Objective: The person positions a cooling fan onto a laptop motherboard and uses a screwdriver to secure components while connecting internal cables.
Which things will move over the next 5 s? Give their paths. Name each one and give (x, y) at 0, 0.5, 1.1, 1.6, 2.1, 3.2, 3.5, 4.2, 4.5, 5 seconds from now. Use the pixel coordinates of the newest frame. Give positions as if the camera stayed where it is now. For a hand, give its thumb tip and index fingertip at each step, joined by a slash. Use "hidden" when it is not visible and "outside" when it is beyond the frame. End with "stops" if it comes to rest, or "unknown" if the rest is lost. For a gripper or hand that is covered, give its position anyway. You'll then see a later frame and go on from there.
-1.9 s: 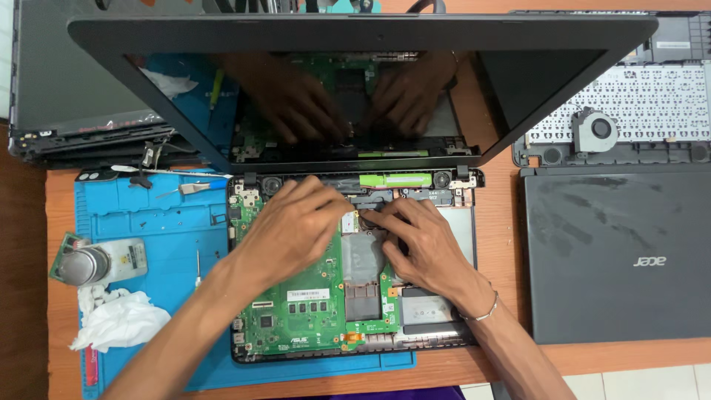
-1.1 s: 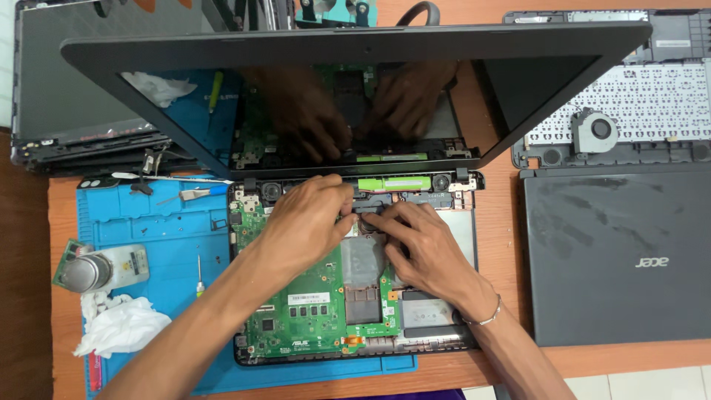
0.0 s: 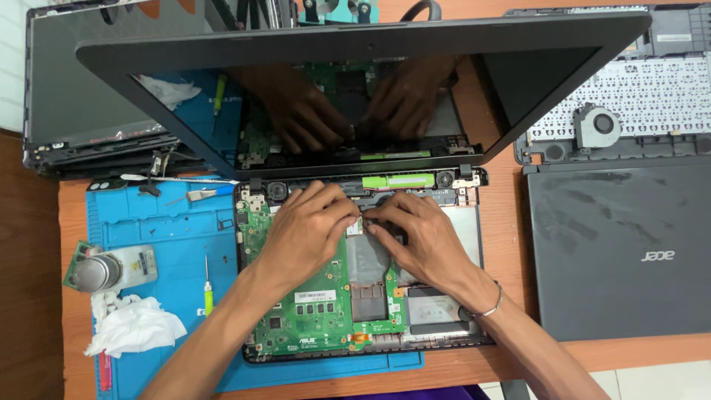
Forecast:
left hand: (353, 220)/(351, 217) (340, 226)/(355, 217) (339, 230)/(356, 218) (340, 234)/(355, 218) (338, 233)/(353, 217) (336, 259)/(329, 257) (334, 260)/(328, 254) (332, 246)/(344, 221) (327, 253)/(356, 222) (332, 256)/(352, 223)

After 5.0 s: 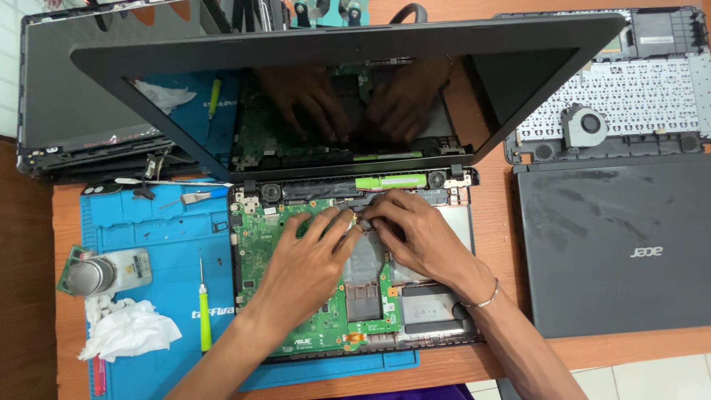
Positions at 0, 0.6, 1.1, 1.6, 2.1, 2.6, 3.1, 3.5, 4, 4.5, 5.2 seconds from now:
left hand: (332, 259)/(352, 226) (335, 263)/(354, 228) (330, 261)/(354, 225) (334, 252)/(355, 220) (339, 241)/(354, 225) (334, 249)/(351, 237) (331, 258)/(352, 220) (331, 247)/(356, 218) (333, 253)/(348, 216) (343, 258)/(342, 244) (333, 252)/(348, 217)
right hand: (377, 229)/(368, 216) (390, 238)/(368, 218) (397, 227)/(370, 218) (403, 251)/(380, 237) (396, 278)/(372, 234) (413, 257)/(394, 230) (408, 255)/(385, 226) (404, 258)/(381, 237) (411, 252)/(389, 233) stops

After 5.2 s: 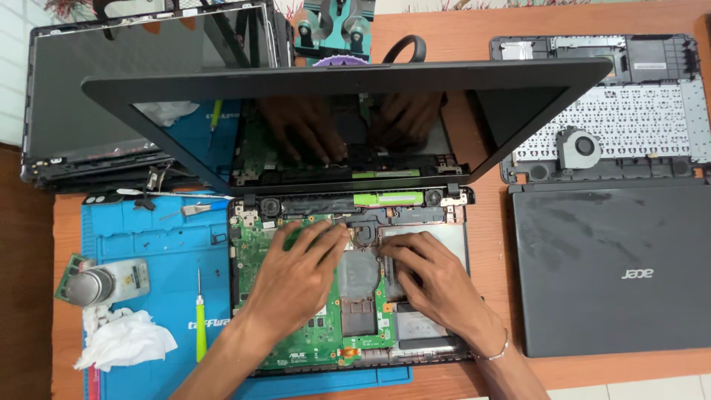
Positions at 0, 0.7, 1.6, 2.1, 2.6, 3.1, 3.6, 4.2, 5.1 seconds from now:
right hand: (400, 269)/(382, 252) (362, 248)/(358, 234) (388, 276)/(362, 252) (368, 251)/(358, 238) (380, 265)/(355, 244) (376, 265)/(354, 243) (368, 249)/(355, 232) (361, 248)/(353, 235) (362, 250)/(354, 239)

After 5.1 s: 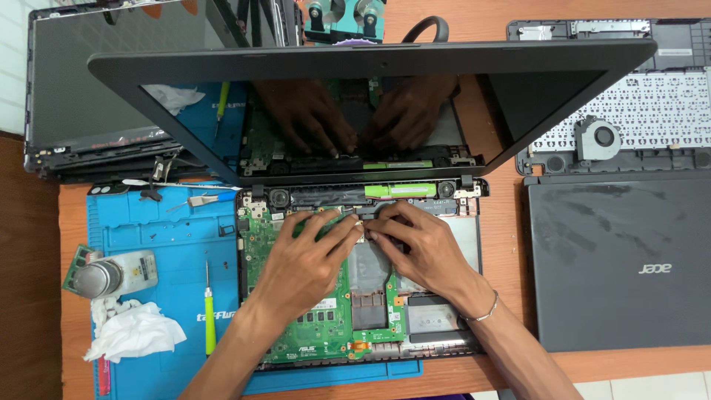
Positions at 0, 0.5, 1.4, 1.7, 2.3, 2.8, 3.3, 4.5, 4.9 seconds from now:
left hand: (335, 252)/(355, 228) (333, 254)/(354, 228) (336, 252)/(356, 229) (336, 251)/(354, 226) (334, 252)/(358, 226) (331, 255)/(349, 221) (337, 258)/(338, 232) (327, 263)/(358, 226) (340, 263)/(364, 223)
right hand: (375, 237)/(367, 226) (377, 237)/(369, 224) (370, 235)/(368, 221) (371, 235)/(371, 225) (371, 235)/(369, 222) (372, 235)/(369, 222) (373, 236)/(369, 222) (398, 268)/(389, 256) (423, 255)/(410, 234)

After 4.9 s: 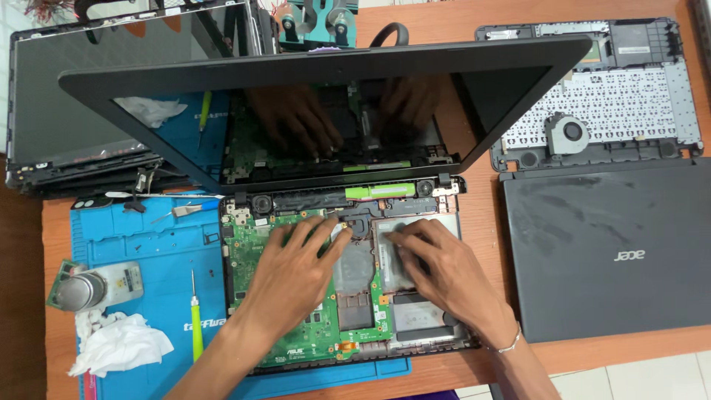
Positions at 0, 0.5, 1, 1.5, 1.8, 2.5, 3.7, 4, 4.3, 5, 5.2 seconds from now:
left hand: (323, 269)/(344, 229) (347, 270)/(358, 232) (354, 268)/(361, 233) (355, 266)/(363, 230) (354, 265)/(363, 231) (344, 279)/(356, 245) (245, 289)/(234, 257) (246, 288)/(234, 254) (252, 287)/(236, 252) (267, 280)/(266, 280) (271, 276)/(269, 270)
right hand: (403, 258)/(389, 237) (423, 258)/(412, 235) (425, 252)/(422, 228) (432, 247)/(428, 226) (434, 249)/(428, 227) (436, 243)/(432, 229) (453, 228)/(469, 180) (450, 229)/(466, 181) (445, 231)/(468, 177) (468, 218)/(463, 220) (456, 225)/(454, 224)

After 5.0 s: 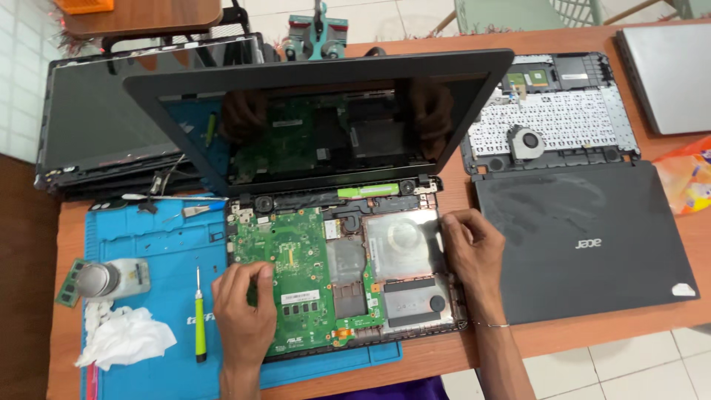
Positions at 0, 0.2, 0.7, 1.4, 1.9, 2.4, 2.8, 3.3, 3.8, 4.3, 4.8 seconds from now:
small silver and black cooling fan: (527, 144) (527, 144) (527, 144) (527, 144) (527, 144) (527, 144) (358, 245) (366, 253) (373, 274) (356, 267) (338, 253)
left hand: (269, 271)/(268, 272) (272, 269)/(271, 264) (305, 271)/(307, 261) (325, 296)/(328, 278) (350, 288)/(349, 271) (339, 260)/(334, 240) (343, 255)/(337, 235) (349, 270)/(333, 241) (344, 293)/(345, 272) (329, 264)/(330, 243) (319, 248)/(320, 237)
right hand: (447, 217)/(444, 220) (437, 222)/(435, 222) (413, 246)/(414, 229) (394, 269)/(391, 249) (396, 254)/(398, 234) (377, 257)/(380, 225) (375, 259)/(379, 225) (378, 259)/(383, 228) (388, 275)/(386, 246) (372, 264)/(365, 245) (352, 251)/(345, 230)

